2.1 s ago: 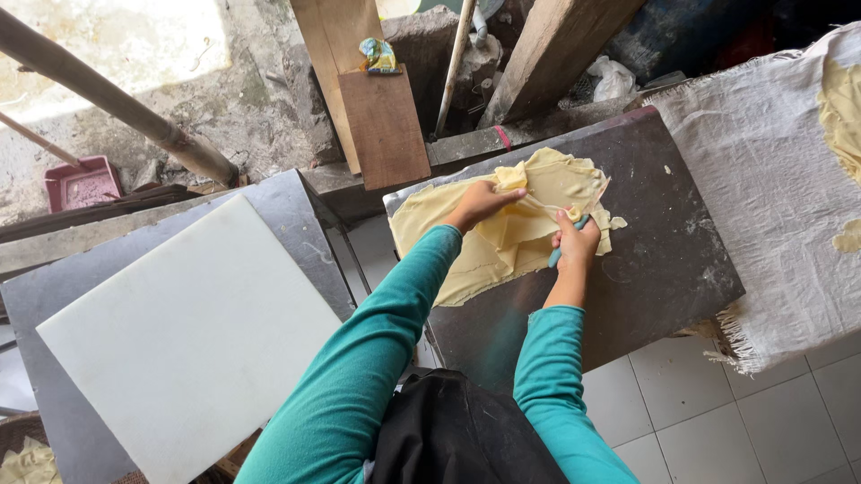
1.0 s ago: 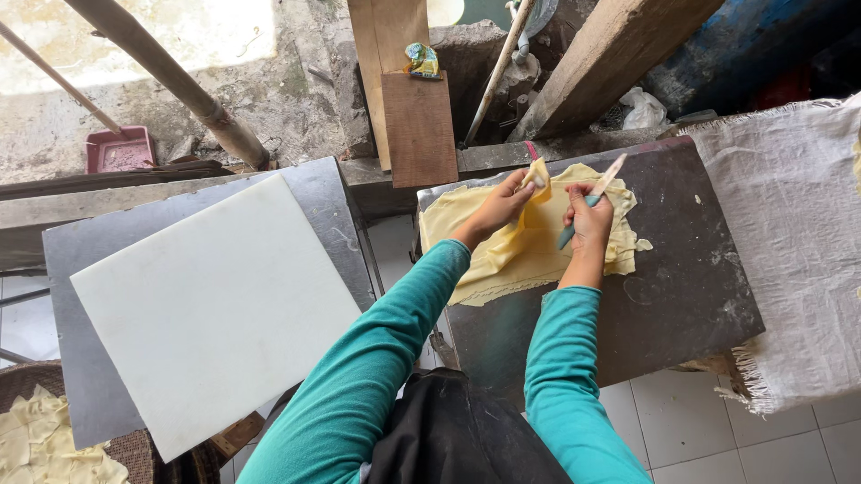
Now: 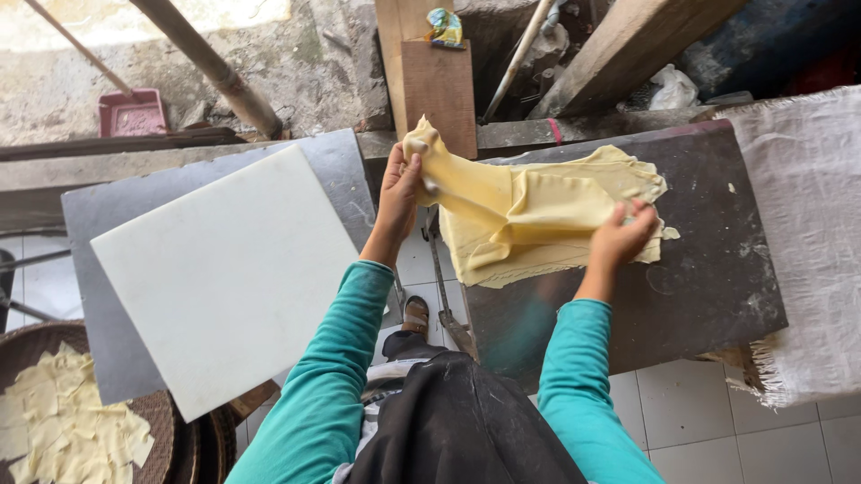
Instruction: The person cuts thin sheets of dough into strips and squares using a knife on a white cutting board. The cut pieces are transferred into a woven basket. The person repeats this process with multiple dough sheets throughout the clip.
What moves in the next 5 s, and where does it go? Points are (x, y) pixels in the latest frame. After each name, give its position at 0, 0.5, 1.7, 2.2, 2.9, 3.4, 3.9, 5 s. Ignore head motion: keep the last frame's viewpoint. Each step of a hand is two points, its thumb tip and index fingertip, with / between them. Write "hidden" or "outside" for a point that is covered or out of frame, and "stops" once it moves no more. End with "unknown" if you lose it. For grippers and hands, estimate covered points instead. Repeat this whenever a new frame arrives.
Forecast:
knife with teal handle: (628, 215) (540, 195) (373, 257) (253, 236) (270, 291) (335, 299) (277, 297) (330, 295)
thin yellow dough sheet: (509, 192) (326, 211) (159, 267) (185, 286) (182, 300) (240, 302) (243, 310) (222, 307)
left hand: (419, 157)/(427, 145) (219, 184)/(221, 163) (140, 291)/(115, 271) (170, 296)/(158, 277) (201, 193)/(180, 177) (235, 331)/(204, 308) (247, 334)/(241, 276) (248, 311)/(221, 272)
right hand: (621, 204)/(634, 204) (538, 201)/(549, 197) (365, 235)/(368, 238) (258, 246)/(265, 245) (251, 313)/(274, 302) (331, 304)/(347, 290) (293, 297)/(284, 293) (339, 311)/(344, 288)

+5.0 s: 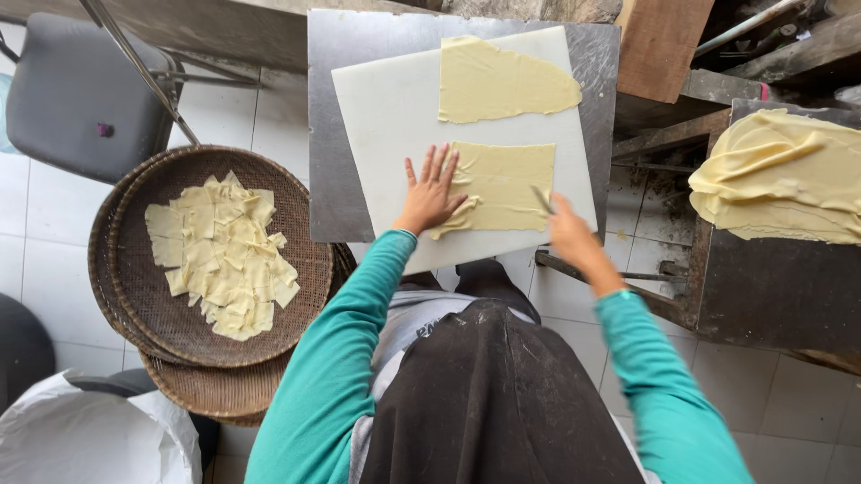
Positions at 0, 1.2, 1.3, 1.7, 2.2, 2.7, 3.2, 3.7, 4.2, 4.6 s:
knife with teal handle: (546, 204) (534, 258) (570, 240) (575, 111) (471, 119) (596, 102) (534, 161) (496, 124) (474, 94) (487, 189)
thin yellow dough sheet: (498, 188) (524, 180) (526, 185) (508, 183) stops
tapered piece of yellow dough: (503, 83) (503, 83) (503, 83) (521, 83) (495, 99) (502, 102) (494, 106) (506, 104) (515, 108) (516, 109)
left hand: (466, 201)/(455, 155) (514, 189)/(511, 159) (505, 176)/(494, 147) (460, 116)/(447, 115) (447, 162)/(421, 107) (469, 147)/(445, 96) (518, 126)/(513, 91) (479, 132)/(466, 101) (465, 125)/(455, 95) (470, 122)/(460, 92)
right hand: (557, 222)/(559, 201) (530, 285)/(537, 258) (558, 254)/(581, 237) (565, 126)/(572, 117) (466, 127)/(447, 127) (603, 117)/(602, 105) (538, 187)/(541, 153) (501, 152)/(504, 124) (478, 97)/(478, 79) (492, 223)/(499, 187)

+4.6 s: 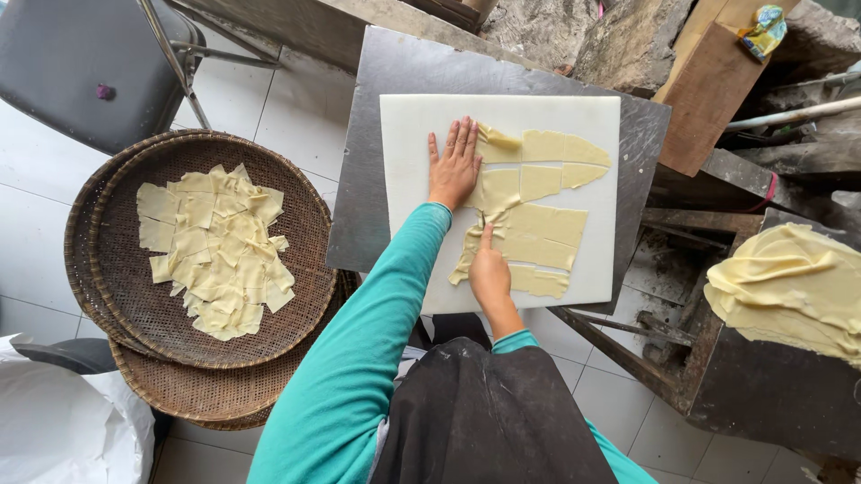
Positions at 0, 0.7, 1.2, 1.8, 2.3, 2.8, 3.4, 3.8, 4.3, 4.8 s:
knife with teal handle: (483, 226) (542, 212) (598, 200) (337, 176) (661, 299) outside outside outside outside outside
white cutting board: (499, 203) (493, 204) (389, 263) (258, 316) (496, 219) (547, 202) stops
thin yellow dough sheet: (525, 247) (512, 259) (410, 315) hidden hidden hidden hidden hidden hidden hidden
tapered piece of yellow dough: (530, 165) (512, 160) (360, 213) hidden hidden hidden hidden hidden hidden hidden
thin yellow dough sheet: (787, 281) (787, 281) (787, 281) (787, 281) (787, 281) (787, 281) outside outside (816, 172) (732, 159)
left hand: (478, 156)/(472, 124) (411, 277)/(407, 291) (350, 364)/(374, 360) (270, 411)/(286, 399) (362, 288)/(375, 287) (403, 256)/(389, 248) (671, 262)/(678, 230) (767, 292)/(780, 270) (713, 124)/(725, 97) outside
right hand: (483, 261)/(495, 226) (604, 275)/(609, 292) (576, 195)/(578, 201) (296, 167)/(305, 170) (632, 290)/(635, 292) (836, 300)/(847, 301) outside outside outside (857, 142)/(856, 130)

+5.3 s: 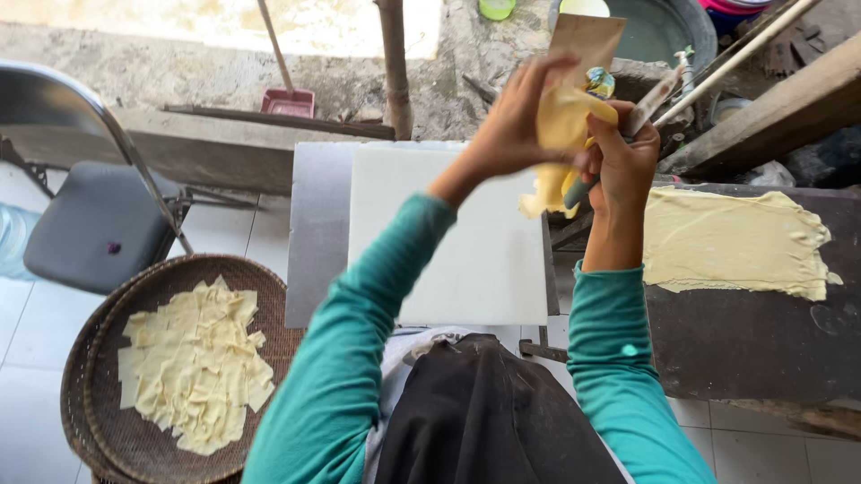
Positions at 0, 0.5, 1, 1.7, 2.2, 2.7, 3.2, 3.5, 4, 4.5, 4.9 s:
knife with teal handle: (627, 132) (723, 167) (801, 195) (481, 288) (481, 208) (467, 177) (434, 186) (424, 206) (469, 214) (537, 199) (506, 189)
thin yellow dough sheet: (562, 145) (611, 209) (677, 186) (453, 244) (452, 244) (450, 236) (439, 224) (429, 223) (439, 226) (451, 229) (451, 229)
narrow strip of yellow dough: hidden hidden hidden hidden hidden hidden hidden hidden (470, 199) (455, 192) (443, 182)
left hand: (576, 159)/(563, 70) (622, 207)/(647, 157) (696, 128)/(695, 124) (350, 238)/(351, 223) (418, 227)/(409, 218) (407, 218)/(402, 214) (400, 204)/(395, 202) (399, 187)/(396, 186) (395, 185)/(394, 185) (381, 149)/(381, 152) (370, 145)/(370, 149)
right hand: (594, 112)/(595, 109) (686, 147)/(687, 147) (760, 166)/(761, 169) (467, 256)/(478, 247) (480, 222)/(481, 207) (468, 186)/(469, 182) (434, 197)/(435, 184) (432, 210)/(432, 208) (462, 211)/(461, 211) (525, 210)/(533, 208) (505, 199)/(509, 197)

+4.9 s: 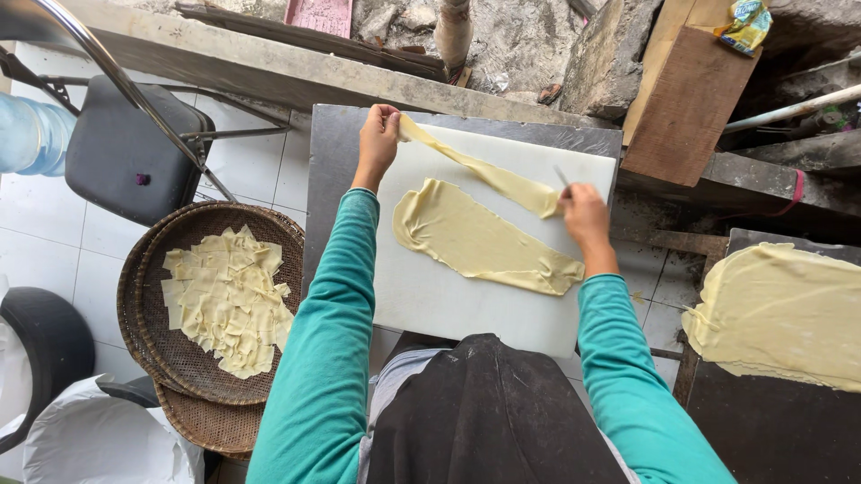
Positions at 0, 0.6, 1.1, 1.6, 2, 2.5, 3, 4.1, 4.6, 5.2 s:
knife with teal handle: (565, 184) (592, 176) (619, 177) (566, 223) (552, 206) (500, 200) (450, 170) (583, 177) (537, 168) (394, 202)
narrow strip of yellow dough: (484, 169) (483, 166) (502, 153) (485, 165) (482, 171) (482, 174) (485, 175) (499, 180) (482, 171) (347, 231)
left hand: (396, 113)/(396, 116) (378, 144)/(375, 144) (390, 142)/(386, 141) (506, 189)/(521, 158) (513, 197)/(528, 166) (473, 195)/(479, 165) (437, 191)/(436, 163) (427, 160)/(421, 154) (413, 176)/(406, 171) (340, 233)/(343, 227)
right hand: (562, 197)/(566, 196) (576, 186)/(589, 171) (612, 189)/(613, 189) (567, 208)/(563, 199) (553, 228)/(557, 202) (500, 226)/(505, 198) (446, 195)/(456, 171) (574, 194)/(582, 184) (531, 187)/(538, 179) (375, 213)/(380, 200)

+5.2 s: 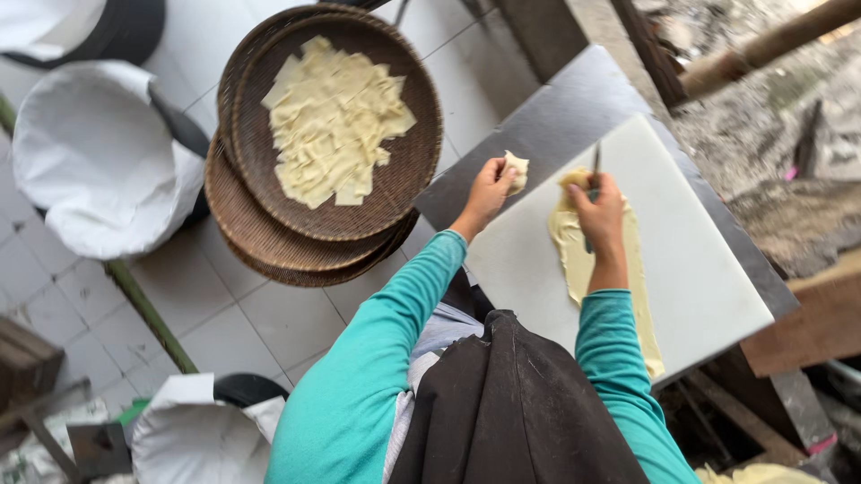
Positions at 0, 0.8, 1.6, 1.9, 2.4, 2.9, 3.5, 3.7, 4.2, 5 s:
knife with teal handle: (593, 191) (642, 398) (792, 380) (747, 379) (618, 241) (655, 311) (602, 211) (546, 279) (591, 282) (653, 331)
thin yellow dough sheet: (592, 262) (611, 287) (696, 283) (685, 264) (641, 282) (628, 278) (622, 288) (619, 285) (632, 284) (629, 279)
left hand: (511, 169)/(513, 166) (574, 227)/(578, 200) (647, 157)/(636, 157) (605, 173)/(597, 169) (555, 227)/(579, 184) (539, 232)/(580, 200) (560, 230)/(582, 204) (564, 233)/(583, 204) (583, 258)/(605, 230) (640, 301)/(670, 276)
right hand: (571, 184)/(581, 179) (631, 380)/(641, 396) (768, 367)/(774, 368) (731, 362)/(739, 365) (615, 260)/(620, 247) (669, 334)/(657, 310) (579, 228)/(611, 215) (521, 309)/(548, 285) (563, 304)/(592, 287) (637, 341)/(663, 329)

